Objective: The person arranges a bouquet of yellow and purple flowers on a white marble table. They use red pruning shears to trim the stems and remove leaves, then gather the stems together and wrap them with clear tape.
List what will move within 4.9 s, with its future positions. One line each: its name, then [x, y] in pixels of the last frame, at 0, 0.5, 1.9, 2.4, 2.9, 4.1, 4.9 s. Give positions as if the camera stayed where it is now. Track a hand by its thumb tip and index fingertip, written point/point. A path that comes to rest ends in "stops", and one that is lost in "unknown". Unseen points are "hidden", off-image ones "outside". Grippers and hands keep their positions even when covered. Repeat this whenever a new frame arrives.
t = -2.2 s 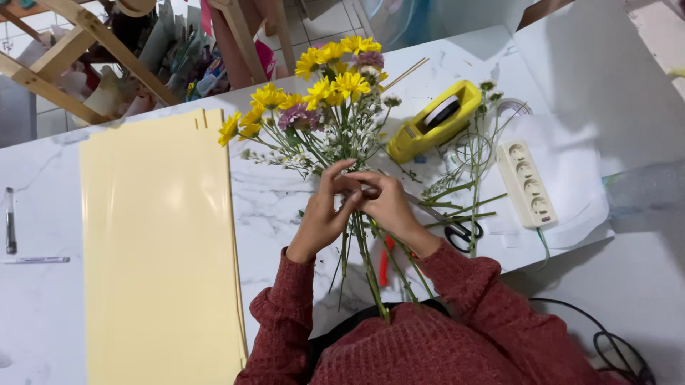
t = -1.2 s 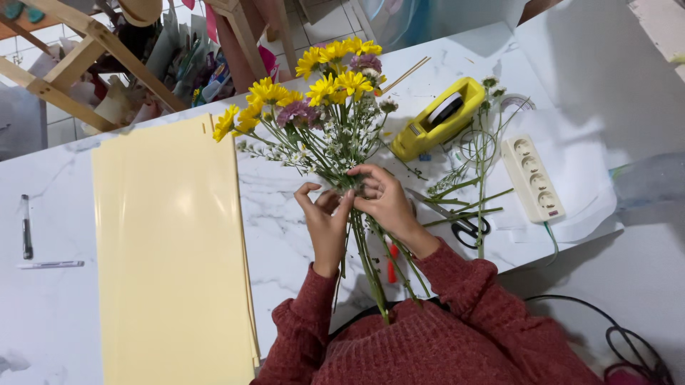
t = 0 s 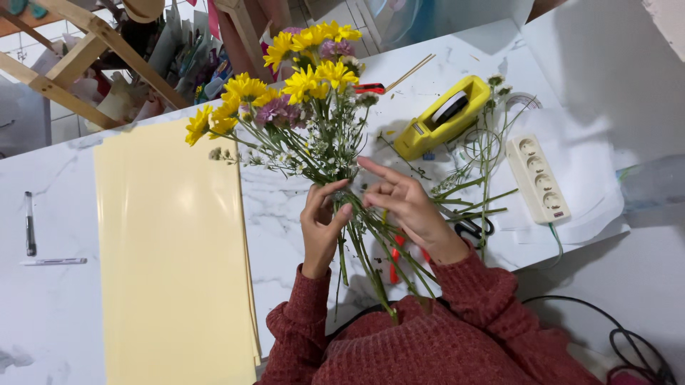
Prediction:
bouquet of yellow and purple flowers: [314, 139] [308, 141] [309, 135] [316, 135] [330, 132] [355, 132] [346, 134]
left hand: [350, 204]/[344, 181] [340, 199]/[341, 186] [338, 195]/[338, 180] [336, 198]/[348, 178] [348, 202]/[354, 178] [311, 203]/[315, 200] [347, 194]/[331, 171]
right hand: [369, 198]/[362, 162] [382, 177]/[368, 168] [346, 208]/[350, 194] [348, 203]/[338, 193] [356, 209]/[350, 191] [376, 203]/[372, 179] [370, 207]/[366, 184]

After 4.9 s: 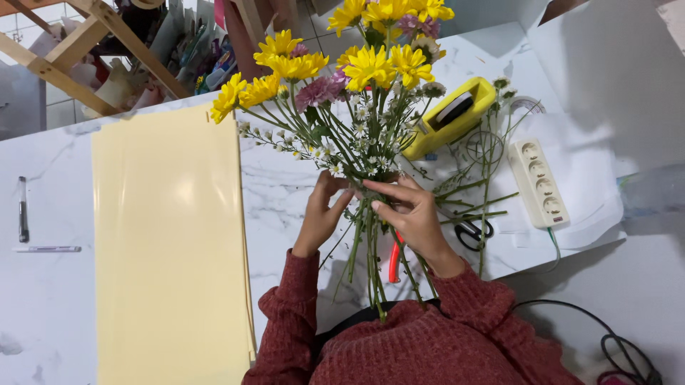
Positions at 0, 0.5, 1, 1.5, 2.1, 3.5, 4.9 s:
left hand: [351, 192]/[336, 168] [321, 204]/[321, 197] [321, 216]/[312, 201] [319, 215]/[313, 215] [350, 204]/[340, 183] [315, 229]/[315, 207] [296, 205]/[302, 209]
right hand: [375, 205]/[372, 182] [376, 203]/[372, 181] [382, 202]/[377, 179] [379, 203]/[374, 181] [369, 214]/[363, 194] [380, 202]/[374, 177] [370, 205]/[363, 181]

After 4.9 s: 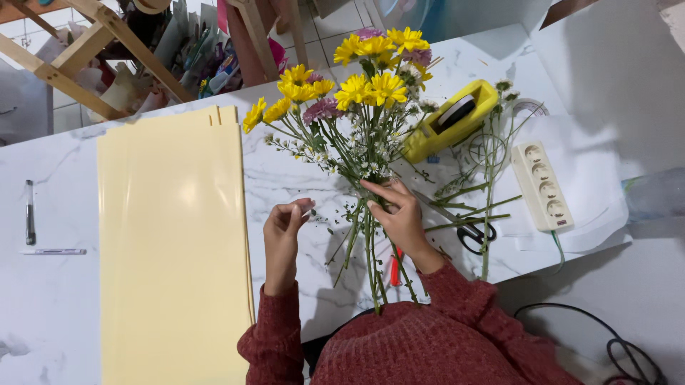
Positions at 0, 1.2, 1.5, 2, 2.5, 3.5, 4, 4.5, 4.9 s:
bouquet of yellow and purple flowers: [358, 139] [346, 138] [335, 141] [346, 135] [338, 137] [339, 137] [324, 139] [327, 140] [315, 144]
left hand: [298, 206]/[303, 210] [314, 216]/[319, 217] [353, 222]/[363, 223] [319, 220]/[326, 226] [314, 220]/[320, 222] [312, 225]/[320, 227] [337, 217]/[342, 223] [327, 206]/[324, 202] [339, 212]/[348, 192]
right hand: [371, 206]/[365, 183] [365, 208]/[360, 182] [352, 205]/[348, 172] [361, 197]/[368, 166] [358, 200]/[369, 164] [354, 202]/[357, 179] [345, 202]/[351, 171] [346, 207]/[363, 173] [341, 211]/[358, 176]

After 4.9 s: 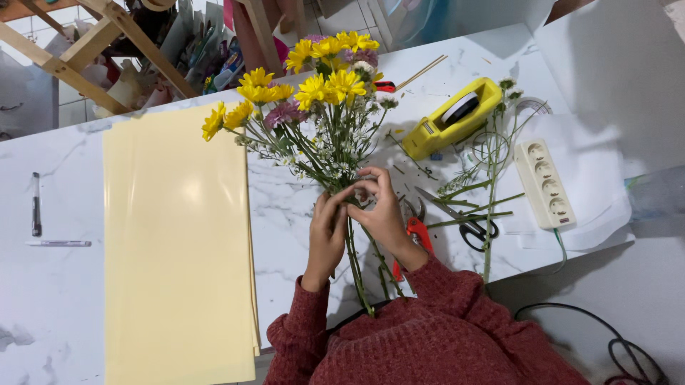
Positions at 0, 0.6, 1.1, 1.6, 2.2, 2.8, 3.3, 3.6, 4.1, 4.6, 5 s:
bouquet of yellow and purple flowers: [320, 139] [270, 149] [262, 146] [280, 140] [291, 138] [305, 133] [307, 134] [307, 134] [310, 136] [307, 141] [292, 138]
left hand: [343, 207]/[352, 186] [321, 210]/[313, 191] [304, 211]/[297, 194] [299, 205]/[309, 192] [306, 204]/[315, 185] [298, 201]/[297, 171] [303, 201]/[281, 174] [316, 202]/[281, 195] [312, 203]/[291, 199] [333, 208]/[329, 193] [331, 203]/[331, 179]
right hand: [344, 206]/[363, 172] [335, 197]/[341, 180] [341, 211]/[338, 200] [312, 214]/[325, 197] [318, 207]/[314, 199] [319, 205]/[313, 189] [323, 204]/[317, 188] [324, 204]/[317, 188] [328, 200]/[324, 178] [337, 194]/[350, 182] [333, 185]/[338, 167]

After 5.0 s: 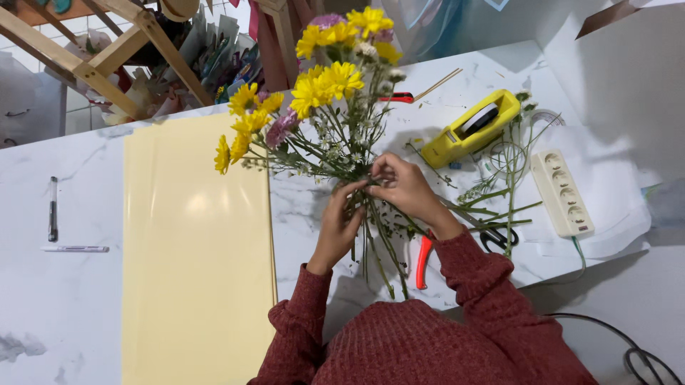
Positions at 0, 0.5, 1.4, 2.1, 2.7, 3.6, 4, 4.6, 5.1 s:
bouquet of yellow and purple flowers: [326, 144] [324, 180] [327, 184] [326, 179] [317, 169] [294, 193] [290, 191] [323, 200] [330, 199]
red pruning shears: [427, 246] [427, 246] [427, 246] [427, 246] [427, 246] [444, 232] [453, 226] [485, 232] [486, 224]
left hand: [363, 209]/[365, 184] [354, 234]/[352, 206] [360, 225]/[351, 193] [357, 224]/[357, 194] [359, 206]/[349, 174] [354, 202]/[339, 185] [353, 191]/[334, 174] [378, 201]/[364, 184] [403, 204]/[386, 183]
right hand: [366, 191]/[372, 173] [354, 220]/[354, 202] [361, 211]/[356, 198] [363, 228]/[361, 199] [398, 245]/[389, 221] [424, 263]/[437, 226] [444, 254]/[435, 235] [457, 262]/[454, 257] [443, 242]/[440, 241]

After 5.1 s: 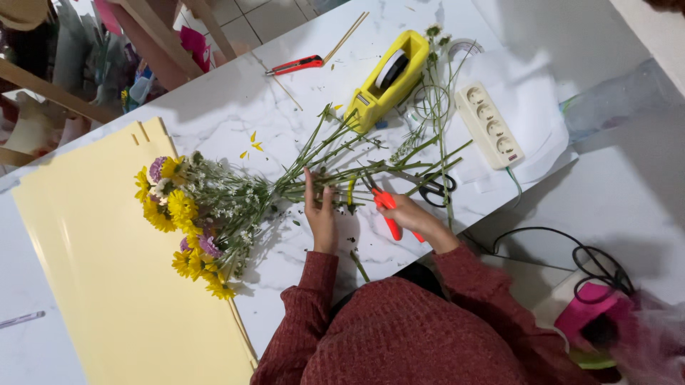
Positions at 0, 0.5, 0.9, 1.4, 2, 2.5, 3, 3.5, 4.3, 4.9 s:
red pruning shears: [385, 202] [373, 192] [368, 193] [371, 193] [372, 186] [372, 193] [386, 177] [370, 174] [372, 173] [364, 174]
left hand: [324, 186]/[302, 168] [324, 187]/[304, 169] [325, 187]/[305, 168] [324, 185]/[312, 167] [325, 188]/[312, 169] [325, 188]/[312, 170] [325, 192]/[313, 174] [327, 195]/[314, 176] [325, 202]/[313, 183] [327, 202]/[316, 185]
right hand: [377, 209]/[376, 208] [368, 202]/[368, 193] [366, 200]/[371, 200] [370, 205]/[373, 208] [370, 203]/[370, 194] [368, 203]/[372, 205] [386, 190]/[382, 189] [366, 183]/[369, 184] [367, 185]/[372, 189] [357, 182]/[362, 183]

